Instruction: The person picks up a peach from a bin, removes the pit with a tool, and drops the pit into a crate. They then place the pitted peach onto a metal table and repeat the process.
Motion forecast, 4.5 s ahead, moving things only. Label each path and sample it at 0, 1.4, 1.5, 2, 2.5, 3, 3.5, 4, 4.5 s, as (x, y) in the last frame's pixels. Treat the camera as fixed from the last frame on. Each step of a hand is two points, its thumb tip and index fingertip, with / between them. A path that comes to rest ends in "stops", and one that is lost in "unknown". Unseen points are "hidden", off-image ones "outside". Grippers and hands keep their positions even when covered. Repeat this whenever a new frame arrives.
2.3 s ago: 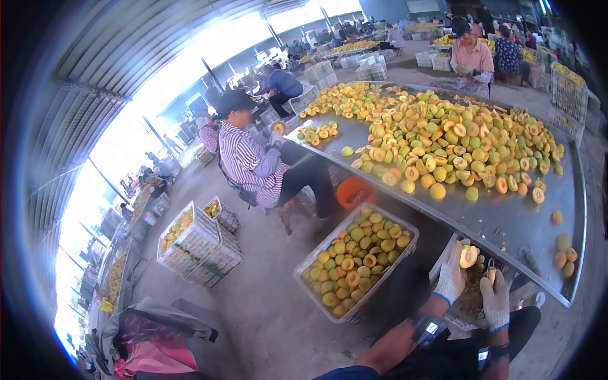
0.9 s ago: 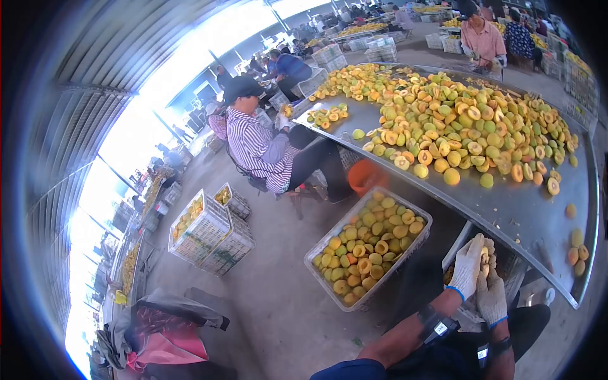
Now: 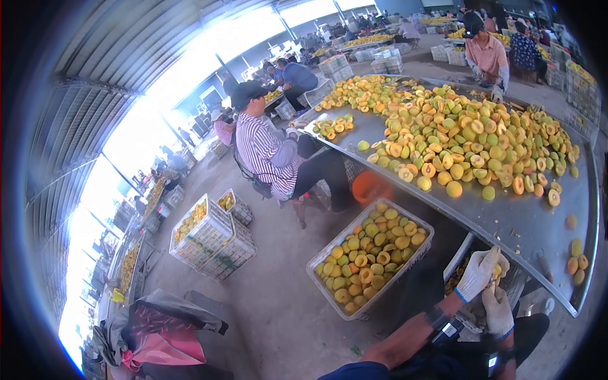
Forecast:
yellow peach half: (497, 271) (496, 284) (496, 285) (497, 266) (486, 255) (369, 263) (352, 297) (391, 257) (399, 259)
left hand: (497, 245)/(501, 270) (507, 258)/(502, 286) (509, 260)/(503, 289) (491, 239)/(503, 255) (483, 244)/(489, 240) (371, 265)/(367, 253) (352, 294)/(349, 289) (388, 257)/(385, 252) (388, 255)/(388, 250)
right hand: (484, 291)/(479, 298) (489, 300)/(486, 310) (490, 301)/(486, 311) (502, 285)/(492, 302) (516, 272)/(506, 285) (513, 281)/(505, 294) (497, 286)/(489, 299) stops

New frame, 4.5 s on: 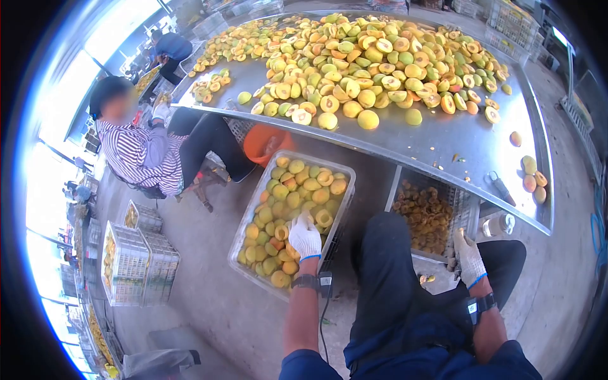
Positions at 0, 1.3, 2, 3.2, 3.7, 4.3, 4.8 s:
metal pitting tool: (463, 233) (464, 225) (467, 223) (449, 235) (455, 231) (465, 232) (440, 243)
yellow peach half: hidden hidden (435, 149) (433, 224) (448, 220) (442, 224) (428, 231)
left hand: (310, 220)/(307, 213) (410, 113)/(407, 106) (439, 135)/(436, 137) (411, 207)/(434, 204) (438, 212)/(440, 203) (433, 236)/(436, 208) (417, 213)/(432, 212)
right hand: (459, 231)/(454, 246) (460, 232)/(457, 243) (462, 231)/(457, 240) (450, 249)/(447, 228) (454, 240)/(442, 245) (463, 244)/(454, 244) (438, 258)/(440, 253)

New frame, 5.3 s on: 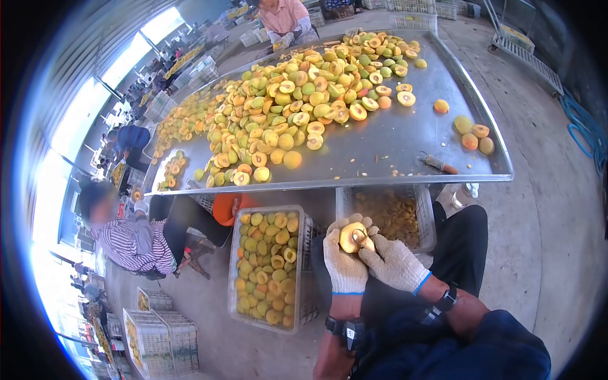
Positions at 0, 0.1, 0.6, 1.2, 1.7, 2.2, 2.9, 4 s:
metal pitting tool: (364, 241) (365, 241) (367, 247) (373, 251) (383, 240) (387, 237) (391, 232) (393, 229)
yellow peach half: (352, 237) (353, 237) (361, 236) (370, 241) (381, 231) (384, 223) (388, 223) (262, 303)
left hand: (335, 229)/(347, 222) (335, 229)/(348, 220) (336, 221)/(362, 222) (349, 216)/(376, 233) (370, 208)/(390, 223) (369, 203)/(388, 215) (370, 203)/(387, 219) (269, 302)/(257, 294)
right hand: (363, 253)/(371, 248) (364, 252)/(372, 247) (367, 256)/(370, 256) (371, 258)/(381, 275) (384, 244)/(388, 264) (387, 241)/(386, 253) (386, 240)/(391, 240) (393, 241)/(399, 236)

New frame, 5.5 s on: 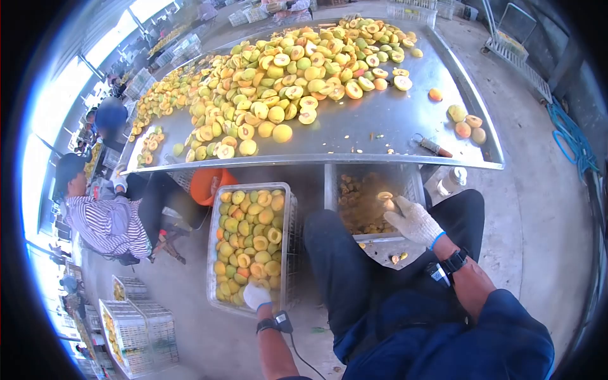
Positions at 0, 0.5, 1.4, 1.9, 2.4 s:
metal pitting tool: (388, 202) (392, 205) (392, 207) (382, 218) (412, 221)
left hand: (260, 283)/(258, 286) (263, 286)/(258, 288) (253, 290)/(248, 287) (337, 233)/(327, 214) (404, 222)/(406, 202)
right hand: (389, 214)/(396, 210) (394, 217)/(398, 212) (394, 219)/(398, 216) (386, 231)/(386, 235) (426, 220)/(417, 240)

